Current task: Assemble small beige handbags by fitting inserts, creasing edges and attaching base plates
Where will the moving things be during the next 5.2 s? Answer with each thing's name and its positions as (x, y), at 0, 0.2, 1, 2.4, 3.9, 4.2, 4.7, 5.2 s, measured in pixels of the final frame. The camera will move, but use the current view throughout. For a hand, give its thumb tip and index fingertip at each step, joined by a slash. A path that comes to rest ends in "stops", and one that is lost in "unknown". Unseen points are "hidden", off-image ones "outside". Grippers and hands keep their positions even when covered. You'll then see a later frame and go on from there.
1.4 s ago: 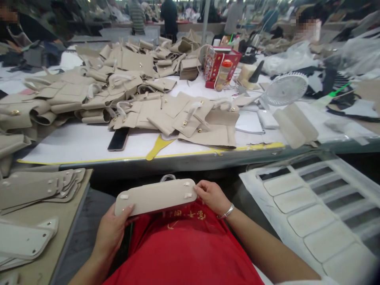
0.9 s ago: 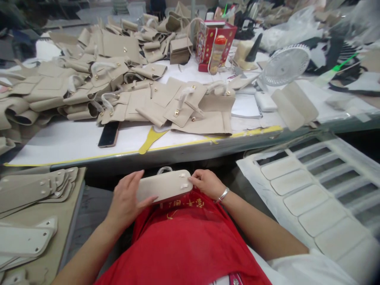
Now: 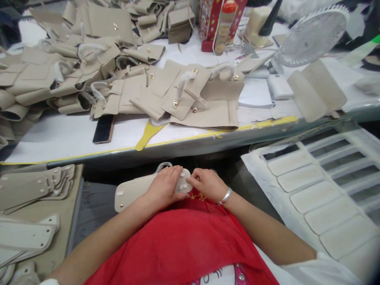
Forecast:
beige base plate with metal studs: (153, 189) (152, 190) (151, 189) (147, 190) (141, 191) (138, 191) stops
small beige handbag: (159, 184) (158, 186) (159, 183) (163, 191) (160, 187) stops
left hand: (186, 195)/(183, 169) (187, 194)/(184, 171) (186, 192)/(185, 170) (108, 195)/(110, 203) (111, 196)/(110, 203) (107, 196)/(109, 203) stops
right hand: (188, 179)/(193, 183) (188, 179)/(193, 183) (187, 178)/(193, 182) (179, 181)/(189, 186) (118, 212)/(113, 183) (116, 208)/(113, 184) stops

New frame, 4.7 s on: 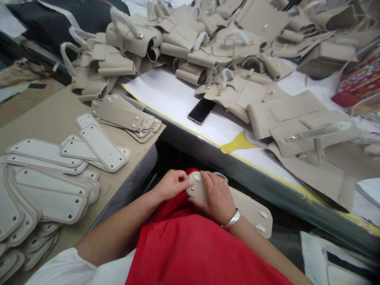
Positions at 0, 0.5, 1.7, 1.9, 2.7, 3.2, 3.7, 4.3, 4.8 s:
beige base plate with metal studs: (229, 203) (231, 203) (233, 204) (233, 205) (234, 206) (235, 205) (238, 204) (235, 205) (233, 205)
small beige handbag: (225, 203) (228, 202) (229, 207) (231, 206) (232, 208) (232, 206) (235, 204) (232, 205) (231, 208)
left hand: (193, 182)/(187, 186) (195, 182)/(189, 187) (196, 183)/(187, 186) (197, 183)/(188, 187) (199, 183)/(191, 184) (200, 181)/(192, 184) (205, 180)/(199, 185) (202, 181)/(192, 182) (199, 182)/(188, 181)
right hand: (191, 198)/(200, 173) (193, 197)/(202, 173) (201, 204)/(209, 175) (203, 205)/(211, 177) (199, 203)/(207, 176) (200, 202)/(207, 175) (201, 200)/(208, 174) (199, 200)/(207, 175) (193, 196)/(200, 175)

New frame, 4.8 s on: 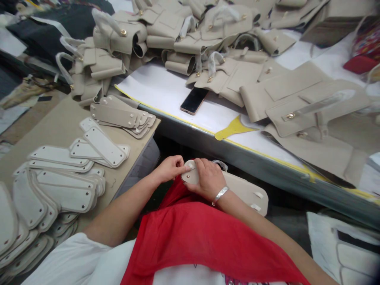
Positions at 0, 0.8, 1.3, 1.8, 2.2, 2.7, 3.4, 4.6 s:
beige base plate with metal studs: (224, 188) (228, 188) (227, 191) (229, 189) (228, 189) (207, 181) (227, 187) (227, 187)
left hand: (191, 169)/(182, 169) (212, 198)/(223, 172) (213, 201)/(221, 174) (212, 198)/(220, 171) (213, 197)/(218, 173) (210, 180)/(215, 172) (213, 201)/(217, 170) (234, 207)/(240, 180)
right hand: (186, 182)/(192, 163) (236, 210)/(241, 179) (236, 211)/(240, 182) (274, 209)/(276, 212) (264, 207)/(270, 217) (208, 197)/(210, 211) (262, 199)/(258, 207) (266, 202)/(267, 217)

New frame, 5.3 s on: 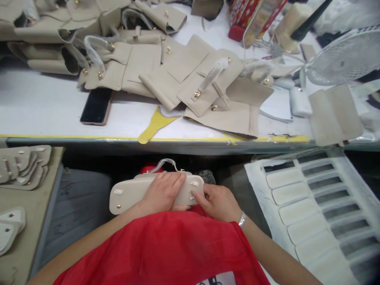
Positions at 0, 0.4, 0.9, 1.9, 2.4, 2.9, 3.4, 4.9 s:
left hand: (189, 207)/(187, 177) (187, 208)/(186, 177) (193, 208)/(192, 176) (198, 203)/(198, 177) (199, 203)/(199, 178) (199, 199)/(197, 172) (198, 210)/(199, 178) (197, 202)/(193, 179)
right hand: (194, 191)/(202, 199) (202, 190)/(207, 199) (202, 190)/(208, 199) (202, 191)/(208, 199) (203, 189)/(209, 198) (201, 190)/(210, 197) (200, 190)/(208, 194) (199, 189)/(204, 197)

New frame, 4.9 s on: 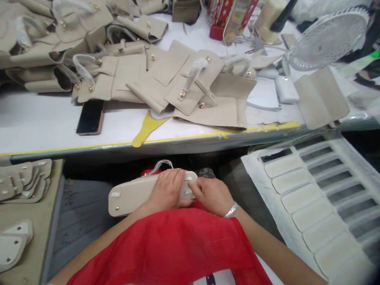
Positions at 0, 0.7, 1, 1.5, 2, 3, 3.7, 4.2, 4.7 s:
beige base plate with metal studs: (153, 193) (153, 193) (151, 195) (157, 193) (147, 197) (143, 200) (144, 194) (136, 201) (138, 197)
small beige handbag: (157, 192) (156, 192) (154, 194) (157, 200) (147, 204) (144, 209) (144, 201) (136, 204) (138, 201)
left hand: (191, 196)/(185, 174) (192, 196)/(185, 173) (194, 204)/(185, 170) (137, 208)/(129, 197) (102, 208)/(101, 210) (98, 205)/(100, 206) (98, 199)/(108, 188) (114, 214)/(110, 187) (80, 216)/(97, 196)
right hand: (192, 183)/(198, 191) (186, 182)/(201, 184) (188, 188)/(194, 179) (183, 184)/(183, 170) (158, 189)/(161, 178) (103, 205)/(110, 190) (103, 197)/(119, 191) (110, 199)/(110, 192) (114, 216)/(111, 184)

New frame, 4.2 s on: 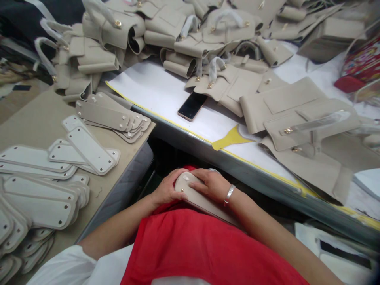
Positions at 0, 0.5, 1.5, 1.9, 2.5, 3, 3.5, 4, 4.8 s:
beige base plate with metal studs: (211, 201) (216, 200) (221, 205) (227, 208) (225, 205) (223, 203) (220, 205) (218, 205) (215, 200)
small beige handbag: (210, 204) (214, 203) (219, 207) (224, 207) (223, 205) (220, 204) (218, 207) (217, 207) (214, 206)
left hand: (189, 198)/(188, 172) (167, 181)/(175, 171) (183, 187)/(180, 185) (202, 192)/(193, 198) (189, 183)/(182, 190) (186, 180)/(178, 187) (184, 183)/(175, 188) (184, 183)/(173, 186) (185, 183)/(176, 184)
right hand: (191, 184)/(187, 177) (187, 199)/(191, 171) (185, 203)/(196, 174) (195, 196)/(198, 176) (187, 203)/(199, 176) (187, 201)/(198, 176) (185, 203)/(196, 174) (181, 201)/(191, 173) (221, 220)/(230, 193)

